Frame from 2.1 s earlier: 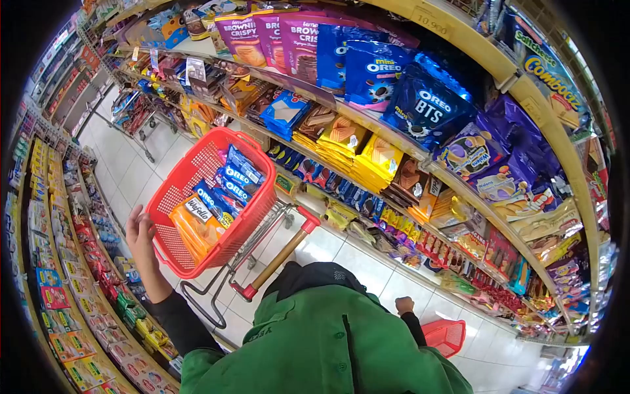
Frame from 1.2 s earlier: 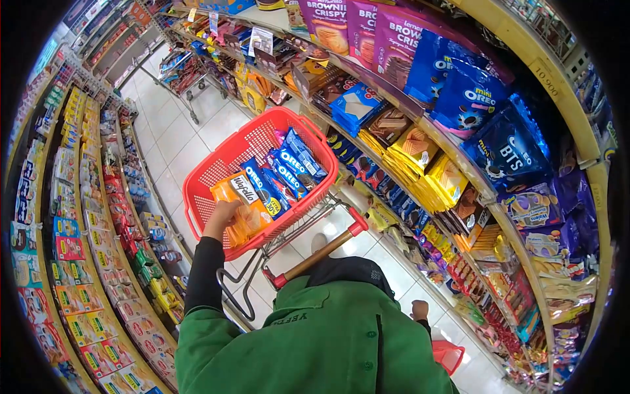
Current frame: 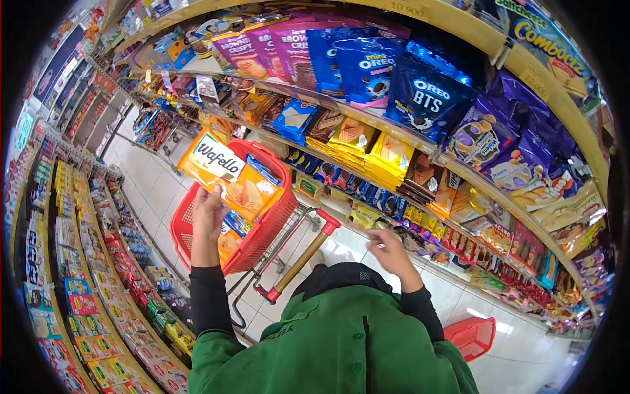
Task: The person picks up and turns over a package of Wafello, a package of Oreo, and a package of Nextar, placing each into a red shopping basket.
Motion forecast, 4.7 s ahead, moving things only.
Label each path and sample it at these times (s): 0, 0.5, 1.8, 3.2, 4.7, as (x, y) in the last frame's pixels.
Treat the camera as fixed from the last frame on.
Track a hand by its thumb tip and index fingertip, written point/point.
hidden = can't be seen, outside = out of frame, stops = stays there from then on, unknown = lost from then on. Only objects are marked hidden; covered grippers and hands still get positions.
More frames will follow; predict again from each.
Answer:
orange Wafello wafer pack: (229, 174) (263, 184) (369, 217) (447, 202) (448, 193)
left hand: (218, 187)/(218, 179) (245, 196)/(248, 182) (250, 207)/(254, 207) (232, 204)/(235, 197) (187, 199)/(190, 191)
right hand: (368, 245)/(369, 234) (352, 268)/(351, 252) (399, 253)/(401, 239) (449, 222)/(450, 221) (439, 209)/(441, 207)

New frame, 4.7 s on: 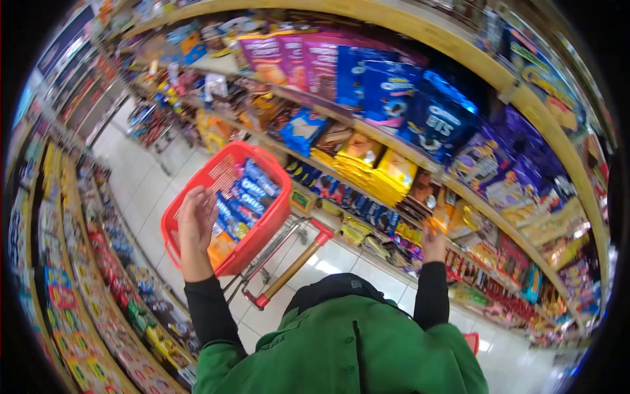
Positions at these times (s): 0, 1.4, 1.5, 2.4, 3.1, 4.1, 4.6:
orange Wafello wafer pack: (220, 248) (212, 234) (215, 234) (266, 171) (336, 221) (441, 249) (446, 228)
left hand: (198, 195)/(201, 188) (214, 236)/(210, 239) (220, 236)/(216, 240) (248, 183)/(244, 172) (318, 221)/(321, 214) (308, 232)/(307, 223) (309, 234)/(308, 224)
right hand: (433, 226)/(434, 223) (409, 276)/(409, 278) (410, 275)/(410, 277) (381, 242)/(376, 235) (349, 259)/(343, 246) (446, 277)/(440, 264) (450, 255)/(442, 248)

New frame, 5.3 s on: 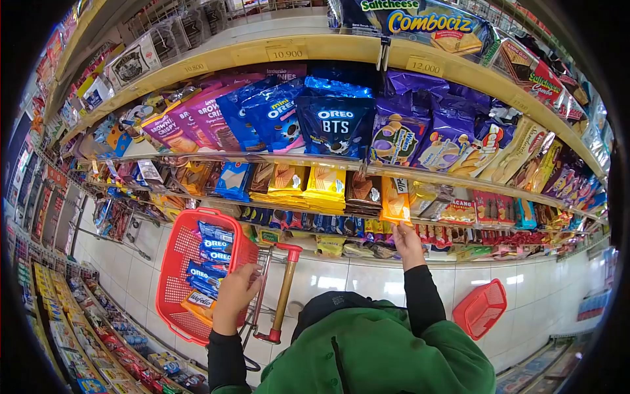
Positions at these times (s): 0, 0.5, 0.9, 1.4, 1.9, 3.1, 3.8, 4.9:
orange Wafello wafer pack: (200, 306) (200, 306) (200, 306) (200, 306) (200, 306) (204, 308) (163, 276) (242, 260)
left hand: (261, 279)/(257, 269) (262, 279)/(258, 270) (261, 280)/(259, 272) (256, 281)/(253, 270) (197, 274)/(194, 265) (201, 305)/(198, 311) (166, 285)/(166, 279) (249, 282)/(238, 258)
right hand: (402, 222)/(400, 221) (400, 210)/(399, 209) (398, 210)/(397, 209) (398, 213)/(396, 214) (413, 265)/(414, 264) (406, 286)/(407, 289) (399, 272)/(399, 272) (290, 289)/(288, 274)

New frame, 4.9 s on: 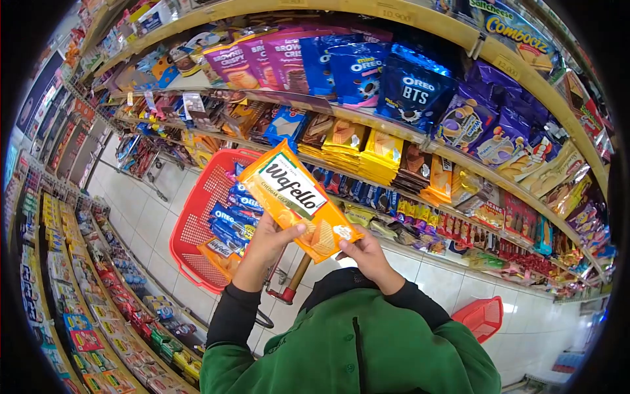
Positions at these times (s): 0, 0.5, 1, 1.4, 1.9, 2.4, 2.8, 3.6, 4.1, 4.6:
orange Wafello wafer pack: (299, 201) (239, 250) (266, 267) (275, 251) (280, 241) (405, 215) (442, 210) (445, 181) (443, 178) (442, 177)
left hand: (302, 226)/(293, 199) (194, 232)/(236, 184) (202, 243)/(257, 199) (203, 241)/(254, 196) (224, 232)/(255, 195) (261, 246)/(288, 206) (260, 235)/(284, 206) (250, 224)/(264, 200) (249, 223)/(263, 201) (234, 222)/(248, 197)
right hand: (341, 242)/(339, 227) (306, 280)/(292, 280) (319, 297)/(308, 298) (322, 286)/(313, 283) (329, 271)/(324, 262) (412, 255)/(409, 240) (445, 243)/(441, 234) (447, 198)/(447, 195) (444, 194)/(446, 192) (441, 196)/(440, 196)

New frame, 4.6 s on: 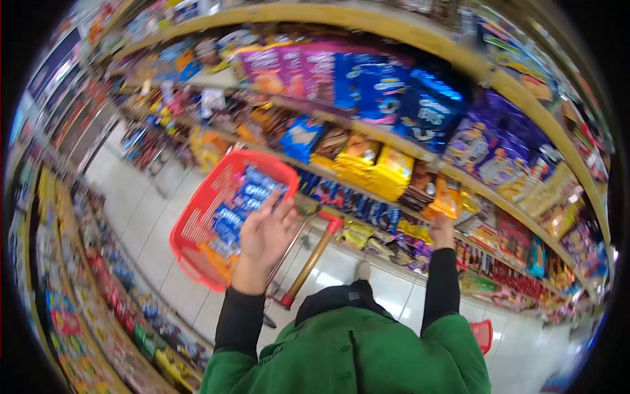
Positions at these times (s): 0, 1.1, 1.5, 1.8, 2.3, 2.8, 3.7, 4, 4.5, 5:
orange Wafello wafer pack: (219, 256) (219, 249) (219, 251) (205, 243) (207, 199) (348, 224) (348, 222) (339, 236) (361, 223) (374, 232)
left hand: (260, 211)/(275, 189) (225, 249)/(220, 249) (223, 249)/(220, 253) (209, 239)/(203, 243) (219, 204)/(215, 180) (346, 236)/(346, 215) (332, 220)/(320, 194) (305, 228)/(323, 191) (313, 209)/(328, 196) (312, 227)/(332, 209)
right hand: (443, 215)/(442, 215) (424, 311)/(424, 310) (420, 314)/(420, 317) (415, 317)/(415, 321) (409, 267)/(409, 264) (375, 286)/(372, 260) (366, 264)/(370, 248) (372, 267)/(372, 258) (391, 260)/(394, 243) (415, 259)/(409, 240)

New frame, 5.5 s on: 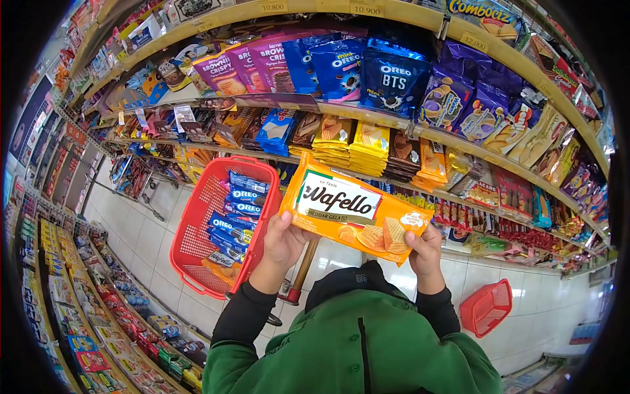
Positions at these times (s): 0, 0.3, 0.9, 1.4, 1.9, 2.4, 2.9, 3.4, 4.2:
orange Wafello wafer pack: (355, 211) (355, 209) (364, 210) (434, 180) (437, 162) stops
left hand: (283, 212)/(307, 194) (281, 206)/(305, 192) (295, 200)/(316, 203) (286, 198)/(311, 201) (283, 197)/(305, 200) (283, 196)/(303, 200) (262, 193)/(284, 192) (167, 227)/(171, 222) (223, 262)/(217, 265)
right hand: (409, 234)/(404, 216) (407, 234)/(402, 218) (414, 219)/(405, 210) (454, 206)/(447, 202) (446, 168)/(442, 168) (438, 170)/(439, 169) (438, 182)/(434, 182) (424, 301)/(425, 299) (419, 283)/(417, 283)

